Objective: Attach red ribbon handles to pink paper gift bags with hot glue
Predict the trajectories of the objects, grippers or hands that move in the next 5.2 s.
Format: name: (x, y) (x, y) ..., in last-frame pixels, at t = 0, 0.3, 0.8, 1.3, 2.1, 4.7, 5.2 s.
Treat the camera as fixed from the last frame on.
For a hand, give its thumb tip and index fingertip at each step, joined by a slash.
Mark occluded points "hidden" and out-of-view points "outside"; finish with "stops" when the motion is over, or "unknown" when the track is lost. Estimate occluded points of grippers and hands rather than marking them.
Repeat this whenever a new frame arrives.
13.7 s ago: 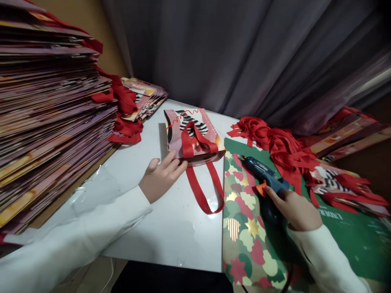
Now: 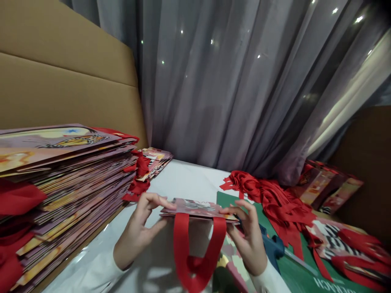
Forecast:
pink gift bag with red handles: (199, 210) (196, 211) (198, 217) (193, 191) (201, 207) (32, 141) (32, 138)
left hand: (167, 213)/(164, 209) (183, 211)/(187, 210) (192, 190)/(195, 180) (182, 189)/(179, 186) (185, 205)/(187, 199) (173, 188)/(177, 191) (169, 190)/(168, 191)
right hand: (229, 220)/(229, 208) (212, 216)/(208, 210) (227, 186)/(224, 188) (210, 203)/(207, 198) (234, 191)/(232, 178) (109, 137)/(118, 153) (143, 141)/(145, 150)

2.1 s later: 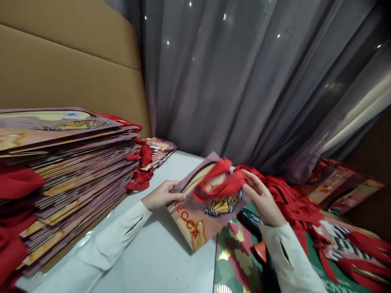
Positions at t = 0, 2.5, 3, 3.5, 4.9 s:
pink gift bag with red handles: (206, 202) (25, 122) (24, 119) stops
left hand: (189, 198)/(190, 191) (177, 180)/(180, 183) (172, 181)/(171, 182) (159, 173)/(160, 175) (164, 172)/(146, 162)
right hand: (242, 186)/(239, 173) (109, 122)/(120, 140) (146, 130)/(148, 139) (152, 151)/(153, 154) (197, 170)/(205, 159)

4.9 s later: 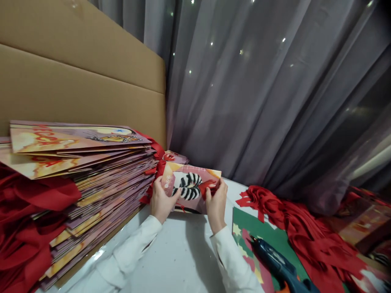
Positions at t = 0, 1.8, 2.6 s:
pink gift bag without handles: (191, 187) (198, 185) (237, 172)
left hand: (179, 188)/(163, 176) (171, 179)/(178, 181) (186, 201)/(188, 199)

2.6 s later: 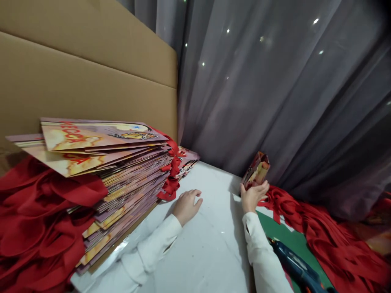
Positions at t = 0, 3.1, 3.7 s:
left hand: (201, 199)/(203, 196) (178, 171)/(187, 174) (191, 183)/(197, 189)
right hand: (244, 182)/(266, 180) (246, 169)/(240, 169) (222, 175)/(228, 167)

